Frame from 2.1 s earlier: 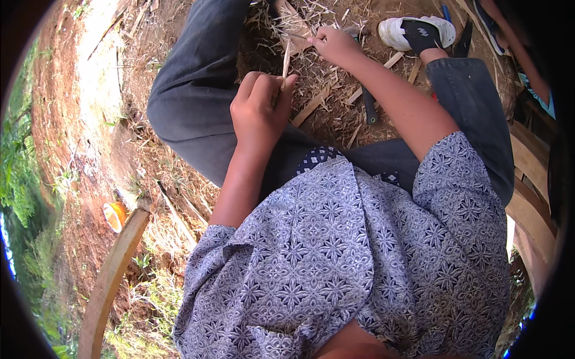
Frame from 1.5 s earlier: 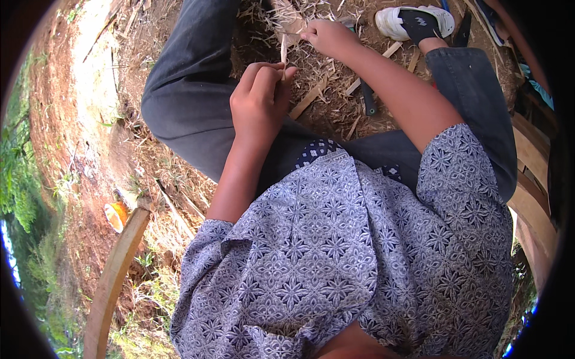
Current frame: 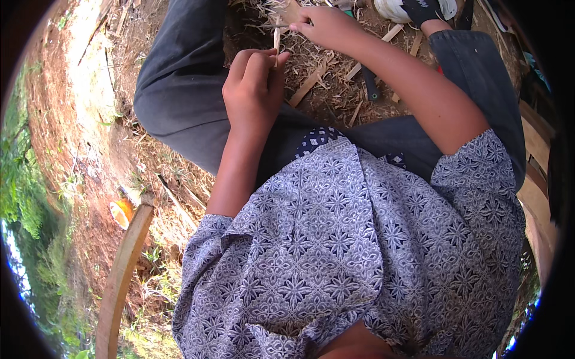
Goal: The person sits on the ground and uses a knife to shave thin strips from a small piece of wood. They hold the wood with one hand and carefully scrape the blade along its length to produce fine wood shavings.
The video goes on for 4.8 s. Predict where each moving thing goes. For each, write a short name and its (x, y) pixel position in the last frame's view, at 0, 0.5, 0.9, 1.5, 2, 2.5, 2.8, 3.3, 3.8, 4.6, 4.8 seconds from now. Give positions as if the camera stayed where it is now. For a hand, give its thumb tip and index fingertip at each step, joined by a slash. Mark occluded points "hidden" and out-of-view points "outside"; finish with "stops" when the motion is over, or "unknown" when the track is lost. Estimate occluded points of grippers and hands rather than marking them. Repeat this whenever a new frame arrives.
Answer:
small carving knife: (286, 26) (286, 13) (282, 30) (295, 12) (276, 31) (290, 16) (285, 24) (279, 18) (280, 31) (276, 41) (277, 32)
left hand: (282, 56)/(271, 64) (281, 59)/(270, 67) (278, 55)/(265, 64) (283, 58)/(272, 62) (281, 60)/(270, 63) (281, 59)/(270, 63) (289, 63)/(279, 65) (297, 69)/(287, 73) (285, 63)/(274, 66) (279, 62)/(268, 67) (287, 64)/(276, 66)
right hand: (291, 28)/(309, 28) (294, 16)/(304, 19) (290, 29)/(303, 29) (302, 16)/(312, 18) (287, 30)/(299, 28) (298, 18)/(307, 18) (294, 24)/(300, 23) (294, 18)/(301, 16) (290, 29)/(300, 28) (288, 42)/(301, 41) (288, 32)/(301, 32)

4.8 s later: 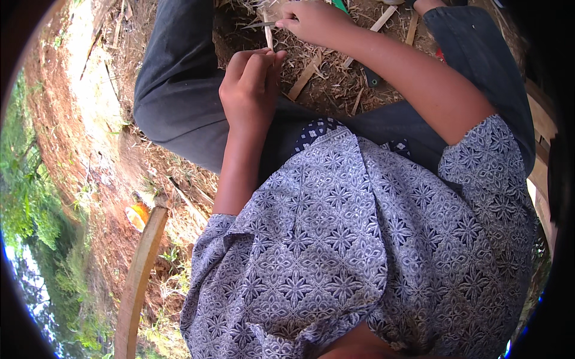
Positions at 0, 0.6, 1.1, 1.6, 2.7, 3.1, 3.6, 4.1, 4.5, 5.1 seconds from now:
thin pale wooden stick: (269, 34) (265, 34) (263, 36) (243, 13) (213, 9) (221, 12) (217, 14) (219, 17) (220, 22) (216, 25)
small carving knife: (269, 24) (274, 41) (270, 37) (272, 26) (207, 9) (222, 16) (206, 15) (218, 21) (222, 27) (200, 35)
left hand: (280, 55)/(268, 59) (279, 54)/(267, 58) (273, 51)/(263, 57) (228, 18)/(224, 18) (200, 11)/(200, 14) (199, 12)/(199, 17) (195, 21)/(196, 24) (199, 23)/(198, 25) (193, 33)/(195, 34) (192, 37)/(189, 41)
right hand: (280, 23)/(293, 21) (287, 42)/(307, 41) (283, 39)/(301, 38) (265, 33)/(260, 19) (234, 27)/(228, 15) (242, 31)/(238, 21) (231, 35)/(225, 18) (244, 41)/(240, 30) (241, 46)/(238, 34) (228, 54)/(221, 39)

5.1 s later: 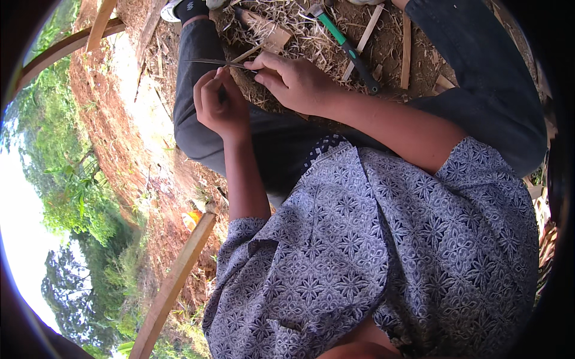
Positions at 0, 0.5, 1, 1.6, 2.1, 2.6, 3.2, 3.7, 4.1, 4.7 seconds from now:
thin pale wooden stick: (244, 56) (251, 53) (251, 65) (278, 56) (298, 52) (299, 50) (311, 50) stops
small carving knife: (234, 65) (275, 58) (279, 54) (288, 63) (314, 42) (328, 47) (330, 51) (324, 20) (345, 41) (343, 53)
left hand: (225, 68)/(223, 72) (231, 68)/(230, 71) (241, 83)/(236, 85) (294, 81)/(286, 82) (329, 85)/(327, 76) (340, 89)/(340, 82) (364, 91)/(351, 95) (360, 90)/(351, 87) (361, 91)/(359, 79) (362, 99)/(359, 87)
right hand: (261, 80)/(254, 66) (283, 66)/(277, 56) (296, 65)/(284, 55) (303, 62)/(314, 59) (325, 41)/(336, 36) (335, 44)/(356, 34) (336, 48)/(355, 38) (332, 20)/(349, 12) (361, 42)/(367, 38) (354, 54)/(363, 46)

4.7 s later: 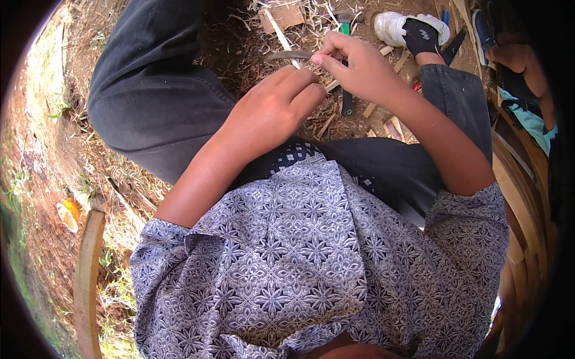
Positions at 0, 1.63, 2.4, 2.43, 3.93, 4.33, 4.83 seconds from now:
thin pale wooden stick: (282, 39) (276, 30) (273, 33) (273, 32) (276, 35) (270, 32) (269, 30)
small carving knife: (302, 55) (289, 14) (283, 40) (282, 39) (280, 26) (276, 35) (268, 3)
left hand: (309, 106)/(315, 95) (300, 82)/(298, 78) (317, 95)/(309, 89) (316, 95)/(308, 89) (311, 90)/(299, 83) stops
right hand: (315, 60)/(323, 56) (296, 24)/(308, 30) (293, 45)/(307, 45) (292, 44)/(306, 43) (289, 31)/(305, 33) (288, 40)/(304, 40) (280, 6)/(288, 10)

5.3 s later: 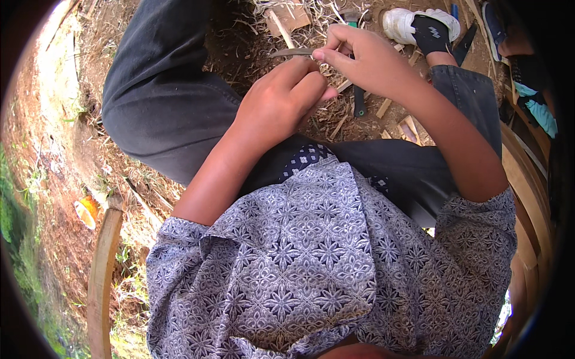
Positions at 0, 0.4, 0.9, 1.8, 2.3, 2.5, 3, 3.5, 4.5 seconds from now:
thin pale wooden stick: (283, 32) (284, 38) (279, 32) (281, 36) (274, 38) (282, 39) (289, 33) (295, 40) (292, 39)
small carving knife: (303, 52) (281, 36) (303, 57) (288, 32) (271, 38) (283, 22) (308, 40) (289, 21) (289, 37)
left hand: (328, 92)/(317, 84) (323, 93)/(312, 87) (324, 91)/(313, 81) (314, 82)/(315, 71) (305, 78)/(312, 69) (311, 82)/(318, 73) (312, 84)/(323, 69) (318, 91)/(334, 77) (307, 90)/(334, 74)
right hand: (318, 56)/(336, 57) (294, 41)/(310, 39) (316, 59)/(330, 61) (303, 33)/(315, 37) (285, 40)/(302, 39) (292, 25)/(303, 27) (323, 42)/(338, 43) (303, 21)/(313, 22) (304, 37)/(318, 35)

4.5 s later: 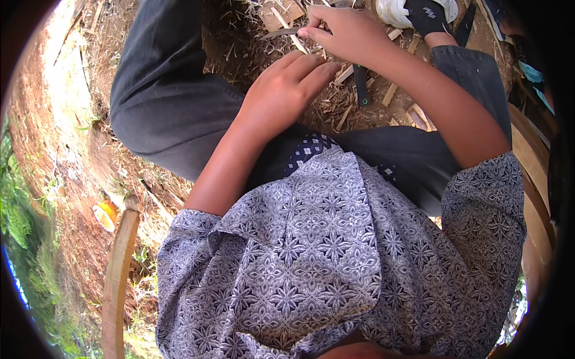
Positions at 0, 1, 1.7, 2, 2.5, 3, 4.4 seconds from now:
thin pale wooden stick: (291, 34) (291, 26) (292, 29) (293, 29) (290, 30) (290, 27) (289, 23)
small carving knife: (289, 31) (300, 7) (290, 22) (301, 16) (293, 26) (328, 2) (305, 3)
left hand: (312, 84)/(336, 66) (309, 81)/(327, 66) (310, 85)/(329, 69) (310, 80)/(328, 68) (305, 86)/(327, 71) (311, 79)/(331, 62) (316, 75)/(317, 67)
right hand: (305, 30)/(319, 27) (307, 13)/(323, 14) (304, 25)/(321, 26) (312, 22)/(327, 26) (306, 29)/(323, 31) (334, 9)/(347, 17) (313, 7)/(327, 9)

